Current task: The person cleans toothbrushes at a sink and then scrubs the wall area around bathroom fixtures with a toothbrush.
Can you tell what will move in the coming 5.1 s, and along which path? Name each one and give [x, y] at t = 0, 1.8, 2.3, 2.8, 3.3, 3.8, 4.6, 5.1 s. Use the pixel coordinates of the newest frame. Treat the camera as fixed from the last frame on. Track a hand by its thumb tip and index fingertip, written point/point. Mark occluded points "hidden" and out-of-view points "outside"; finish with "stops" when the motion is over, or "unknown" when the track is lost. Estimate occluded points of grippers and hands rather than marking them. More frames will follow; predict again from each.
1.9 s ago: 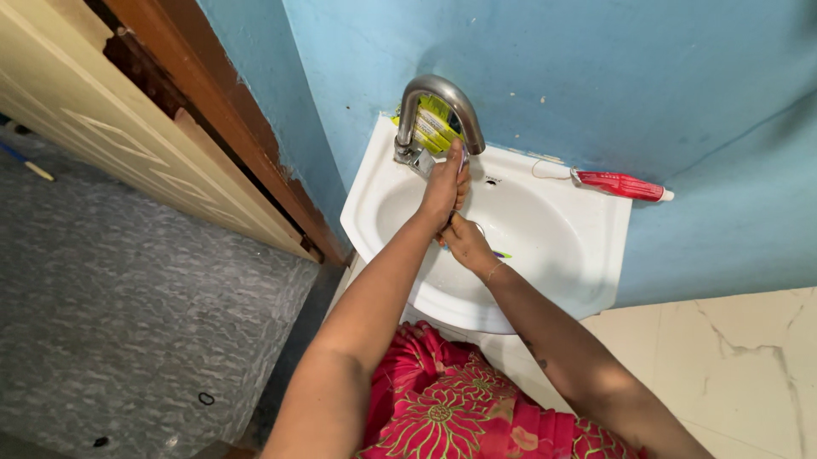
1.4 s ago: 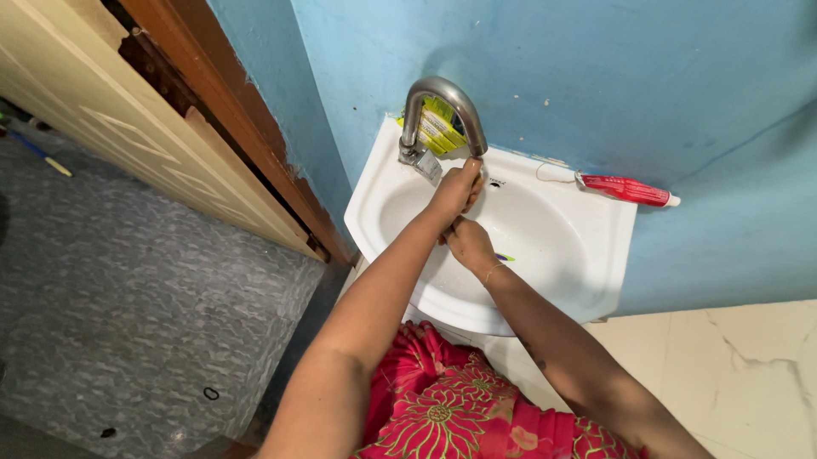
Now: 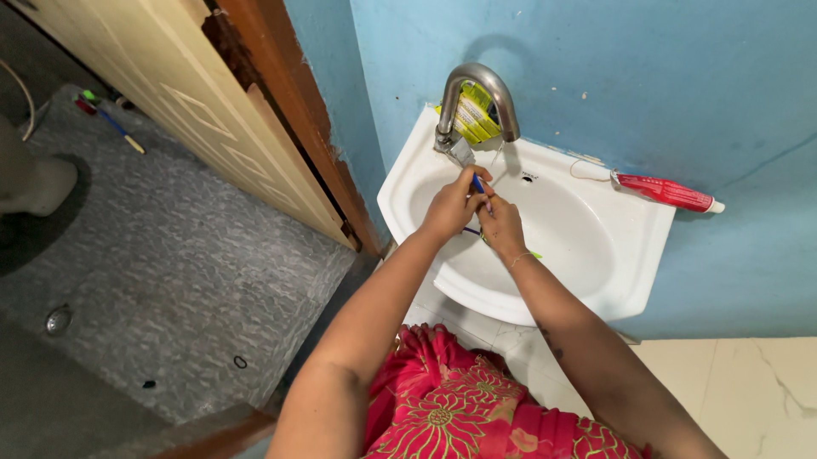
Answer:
red and white toothpaste tube: [666, 193] [666, 193] [666, 193] [666, 193] [646, 192] [524, 188] [503, 185] [507, 193]
left hand: [483, 196]/[483, 178] [648, 60]/outside unknown

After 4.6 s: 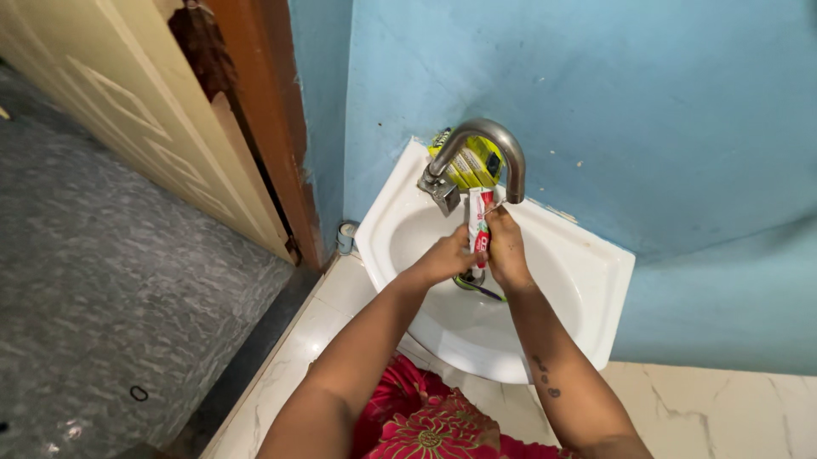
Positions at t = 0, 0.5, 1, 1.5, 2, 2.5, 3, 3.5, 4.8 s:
red and white toothpaste tube: [480, 227] [483, 236] [470, 216] [477, 233] [490, 229] [497, 237] [498, 248] [491, 246] [478, 235]
left hand: [482, 247]/[474, 236] [485, 260]/[476, 242] [483, 242]/[477, 223] [480, 257]/[483, 237] [478, 235]/[476, 219] [470, 222]/[479, 206] [471, 221]/[480, 218] [480, 241]/[478, 219] [478, 239]/[475, 222]
right hand: [491, 208]/[478, 205] [479, 237]/[482, 221] [495, 231]/[488, 220] [485, 265]/[483, 255] [521, 253]/[510, 246] [535, 257]/[537, 243] [522, 259]/[509, 257] [518, 252]/[496, 282] [477, 249]/[473, 240]

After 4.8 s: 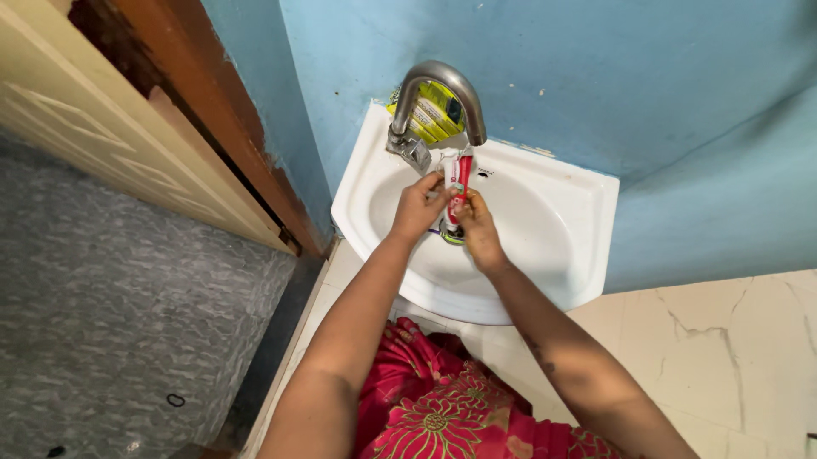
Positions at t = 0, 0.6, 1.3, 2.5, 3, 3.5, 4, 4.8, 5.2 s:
red and white toothpaste tube: [456, 187] [466, 194] [439, 187] [441, 207] [461, 186] [460, 185] [455, 192] [452, 182] [442, 181]
left hand: [456, 191]/[451, 175] [463, 206]/[454, 178] [447, 179]/[440, 178] [446, 180]/[442, 184] [453, 185]/[446, 176] [457, 195]/[449, 180] [463, 197]/[448, 177] [452, 186]/[439, 164] [456, 194]/[442, 164]
right hand: [458, 202]/[453, 194] [478, 190]/[455, 197] [429, 237]/[424, 221] [431, 229]/[430, 214] [449, 205]/[451, 191] [449, 207]/[450, 198] [449, 211]/[442, 200] [444, 210]/[462, 191] [447, 216]/[456, 183]

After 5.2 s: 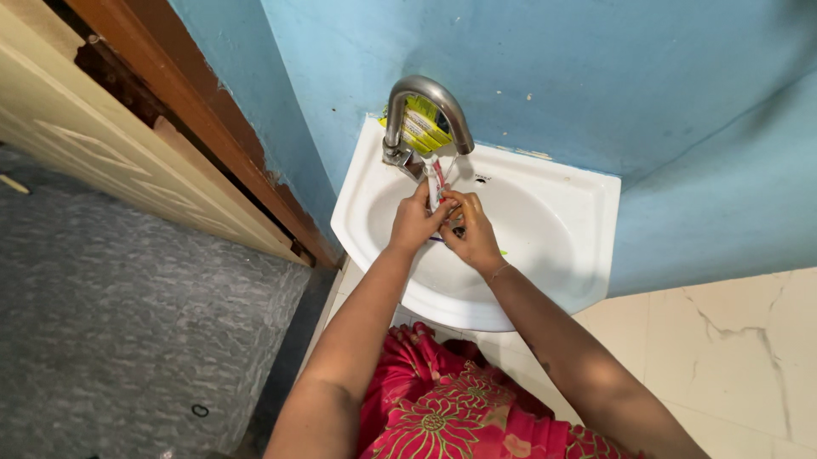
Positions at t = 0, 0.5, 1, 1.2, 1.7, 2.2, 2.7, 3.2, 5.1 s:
red and white toothpaste tube: [437, 190] [445, 196] [450, 194] [456, 192] [452, 208] [451, 195] [456, 195] [485, 196] hidden
left hand: [451, 202]/[436, 174] [445, 191]/[440, 195] [453, 197]/[445, 187] [454, 201]/[444, 183] [452, 195]/[438, 195] [445, 193]/[434, 173] [442, 202]/[439, 183] [452, 232]/[464, 212] outside
right hand: [443, 224]/[450, 192] [442, 231]/[451, 193] [437, 232]/[455, 182] [448, 218]/[462, 180] [454, 206]/[445, 200] [440, 225]/[442, 200] [447, 223]/[454, 205] [482, 221]/[495, 201] unknown

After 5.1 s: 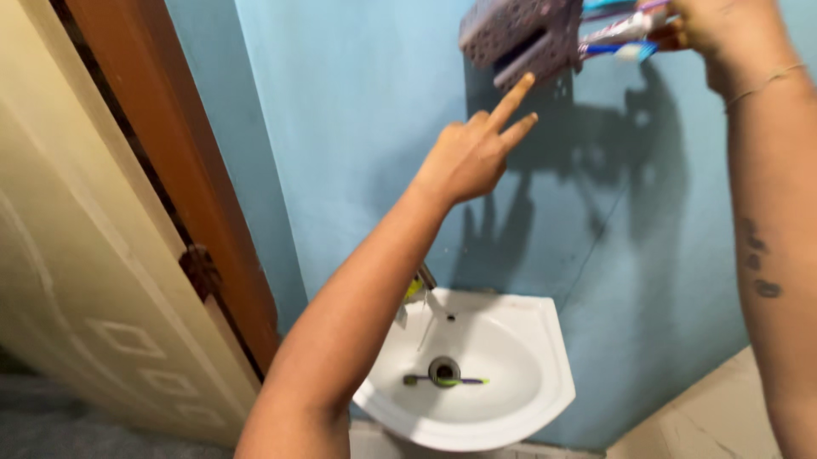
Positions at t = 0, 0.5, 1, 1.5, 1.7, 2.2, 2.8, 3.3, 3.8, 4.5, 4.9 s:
red and white toothpaste tube: [625, 28] [623, 16] [620, 1] hidden hidden hidden hidden hidden hidden hidden hidden
green and purple toothbrush: [446, 380] [446, 380] [446, 380] [446, 380] [446, 380] [446, 380] [446, 380] [436, 379] [430, 340] [459, 366] [437, 397]
purple perforated toothbrush holder: [523, 36] [534, 76] [553, 36] [568, 32] [562, 34] [563, 46] hidden hidden hidden hidden hidden
left hand: [491, 154]/[532, 119] [518, 112]/[505, 56] [562, 93]/[482, 13] [582, 91]/[487, 28] [568, 101]/[477, 39] [512, 180]/[472, 128] [416, 347]/[423, 335] [415, 346]/[415, 335] [416, 336]/[415, 325] [414, 344]/[417, 337] [412, 372]/[408, 369]

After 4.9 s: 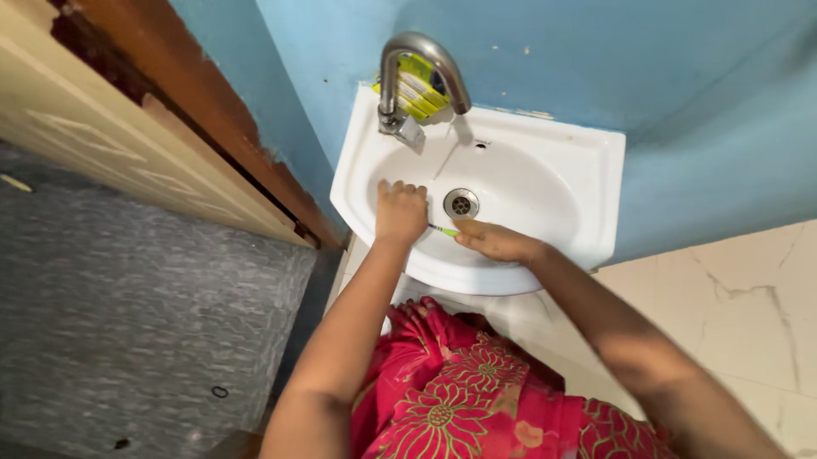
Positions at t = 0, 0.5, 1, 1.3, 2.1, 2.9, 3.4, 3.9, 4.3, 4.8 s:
green and purple toothbrush: [449, 232] [468, 237] [462, 214] [462, 214] [462, 214] [462, 214] [462, 214] [458, 206] [481, 97] [497, 75]
yellow-green packet: [416, 88] [416, 88] [416, 88] [416, 88] [416, 88] [416, 88] [416, 88] [416, 88] [416, 88] [457, 94]
left hand: [424, 206]/[420, 202] [397, 190]/[386, 169] [414, 196]/[399, 167] [419, 210]/[411, 176] [426, 222]/[418, 194] [405, 176]/[416, 166] [396, 170]/[401, 175] [402, 169]/[407, 170] stops
right hand: [464, 238]/[462, 221] [488, 253]/[503, 236] [417, 161]/[411, 107] [418, 169]/[398, 145] [426, 233]/[423, 228] [408, 162]/[406, 127] [405, 131]/[421, 127] [450, 213]/[447, 200] [447, 106]/[470, 77] [457, 101]/[482, 73]

